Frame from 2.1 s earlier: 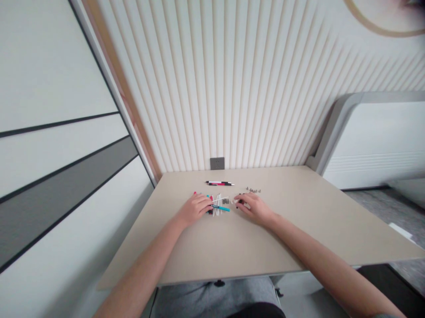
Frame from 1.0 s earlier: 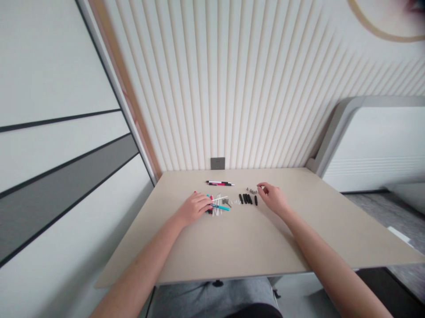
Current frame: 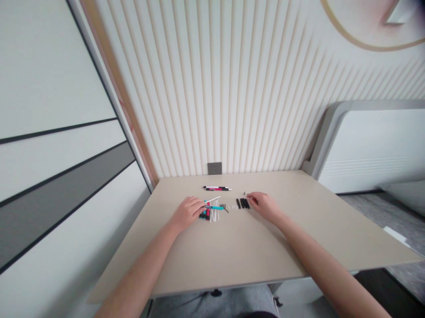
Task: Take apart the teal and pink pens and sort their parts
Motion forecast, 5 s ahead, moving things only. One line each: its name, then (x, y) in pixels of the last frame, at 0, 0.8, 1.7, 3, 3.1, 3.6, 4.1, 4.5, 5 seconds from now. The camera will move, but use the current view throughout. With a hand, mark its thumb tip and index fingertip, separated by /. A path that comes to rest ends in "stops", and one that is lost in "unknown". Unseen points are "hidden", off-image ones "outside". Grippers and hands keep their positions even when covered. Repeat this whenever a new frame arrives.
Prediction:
teal pen barrel: (215, 208) (208, 200) (210, 203) (208, 201) (210, 203) (213, 208) (213, 207) (198, 194) (180, 197)
white ink refill: (213, 200) (202, 196) (205, 199) (213, 215) (217, 212) stops
small white pen clicker piece: hidden hidden hidden hidden hidden hidden (216, 224) (209, 244) (207, 242)
left hand: (205, 210)/(207, 208) (199, 204)/(201, 202) (203, 208)/(204, 205) (201, 206)/(202, 204) (202, 207)/(203, 206) (205, 210)/(207, 206) (210, 206)/(212, 200) (193, 195)/(194, 192) (177, 194)/(176, 192)
right hand: (249, 199)/(246, 200) (230, 211)/(233, 214) (229, 209)/(231, 213) (218, 214)/(214, 212) (219, 214)/(213, 211) (223, 207)/(220, 200) (219, 214)/(214, 215) (215, 228)/(212, 220) (205, 249)/(205, 245)

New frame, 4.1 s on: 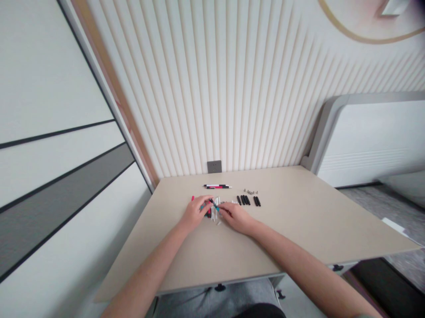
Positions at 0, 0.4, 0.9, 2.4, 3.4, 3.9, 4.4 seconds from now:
teal pen barrel: (215, 206) (199, 193) (182, 197) (195, 204) (195, 203) (195, 203) hidden
pink pen barrel: (214, 188) (214, 188) (214, 188) (214, 188) (215, 190) (217, 189) (213, 200)
black pen grip section: (226, 187) (226, 187) (226, 187) (226, 187) (226, 188) (229, 189) (225, 199)
silver cone pen tip: (231, 187) (231, 187) (231, 187) (231, 187) hidden hidden (231, 198)
small white pen clicker piece: (218, 222) (212, 242) (210, 240) (232, 201) hidden hidden hidden
left hand: (211, 204)/(213, 199) (195, 195)/(195, 191) (178, 194)/(178, 192) (194, 207)/(198, 206) (195, 209)/(199, 207) (195, 205)/(198, 205) (200, 206)/(201, 196)
right hand: (221, 212)/(216, 213) (217, 226)/(214, 218) (208, 247)/(208, 243) (237, 202)/(231, 203) (230, 187)/(231, 189) (234, 189)/(233, 191) (231, 195)/(229, 197)

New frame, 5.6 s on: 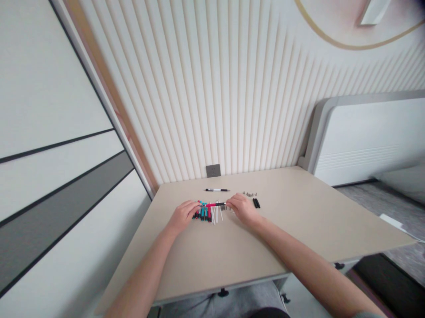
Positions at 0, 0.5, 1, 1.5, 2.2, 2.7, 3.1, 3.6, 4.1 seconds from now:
silver cone pen tip: (226, 203) (227, 203) (229, 203) (230, 201) (229, 204) (228, 201) (229, 198) (247, 184) (259, 191)
right hand: (227, 205)/(226, 208) (228, 201)/(227, 211) (228, 199)/(229, 210) (229, 197)/(229, 210) (229, 202)/(229, 210) (230, 199)/(230, 209) (229, 200)/(227, 201) (248, 186)/(246, 186) (261, 194)/(258, 191)

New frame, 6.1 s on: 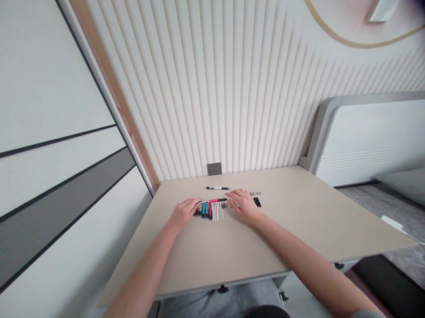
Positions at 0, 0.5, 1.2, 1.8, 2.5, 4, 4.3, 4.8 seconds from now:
pink pen barrel: (210, 201) (213, 205) (213, 205) (212, 204) (212, 204) (207, 200) (203, 196) (217, 213)
black pen grip section: (222, 200) (224, 205) (226, 204) (225, 203) (225, 203) (233, 192) (236, 191) (227, 200)
white ink refill: hidden hidden hidden hidden hidden (222, 195) (224, 192) (216, 203)
left hand: (199, 205)/(203, 202) (203, 209)/(206, 206) (203, 208)/(204, 210) (201, 208)/(203, 207) (201, 208)/(203, 207) (197, 205)/(200, 204) (194, 202)/(196, 201) (207, 212)/(211, 209)
right hand: (229, 201)/(225, 196) (227, 204)/(227, 206) (227, 207)/(225, 201) (229, 204)/(230, 206) (229, 203)/(230, 206) (236, 193)/(234, 191) (238, 191)/(237, 190) (228, 203)/(226, 201)

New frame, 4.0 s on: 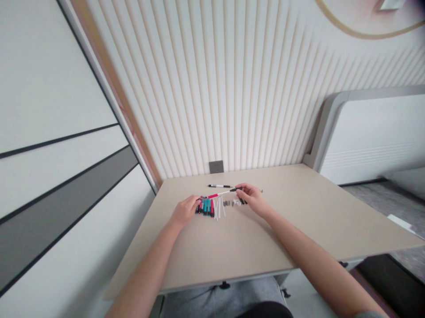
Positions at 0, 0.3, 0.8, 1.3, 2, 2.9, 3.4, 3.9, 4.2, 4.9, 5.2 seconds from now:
pink pen barrel: (209, 198) (205, 194) (219, 211) (221, 211) (222, 212) (231, 227) (229, 223) (223, 210) (212, 200) (222, 215) (222, 217)
black pen grip section: (234, 190) (237, 189) (228, 198) (234, 190) (237, 196) (235, 196) (252, 191) (256, 200) (257, 200) stops
white ink refill: (224, 193) (225, 190) (218, 201) (218, 200) (216, 205) (224, 206) stops
left hand: (199, 202)/(202, 201) (196, 199)/(198, 199) (208, 210)/(212, 207) (210, 212)/(212, 210) (211, 213)/(211, 211) (221, 225)/(225, 222) (220, 222)/(223, 218) (212, 214)/(215, 211) (202, 204)/(204, 203) (213, 216)/(213, 215) (214, 217)/(215, 215)
right hand: (238, 191)/(235, 189) (240, 189)/(239, 188) (230, 201)/(228, 199) (236, 190)/(235, 189) (236, 201)/(233, 197) (235, 201)/(232, 196) (250, 195)/(247, 192) (251, 194)/(250, 194) (246, 191)/(242, 191) (224, 188)/(225, 190) (224, 188)/(224, 189)

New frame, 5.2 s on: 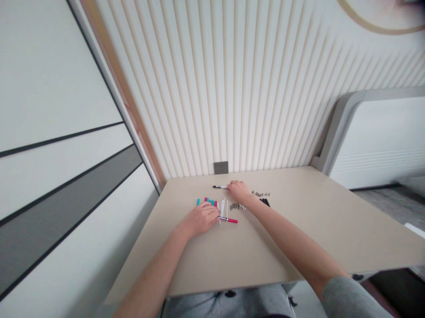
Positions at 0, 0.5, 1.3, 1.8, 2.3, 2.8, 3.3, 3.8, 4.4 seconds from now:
pink pen barrel: (228, 220) (230, 221) (233, 226) (233, 222) (208, 194) (224, 210) (224, 216) (203, 198) (190, 200)
left hand: (220, 220)/(222, 218) (221, 221)/(223, 218) (224, 224)/(226, 222) (224, 222)/(225, 220) (202, 201)/(201, 204) (214, 214)/(214, 214) (215, 215)/(215, 215) (197, 202)/(197, 202) (186, 200)/(184, 206)
right hand: (229, 190)/(230, 191) (228, 190)/(229, 191) (229, 190)/(230, 192) (237, 202)/(236, 203) (240, 205)/(238, 208) (231, 216)/(226, 213) (227, 223)/(225, 224) (229, 216)/(223, 217) (232, 207)/(230, 206)

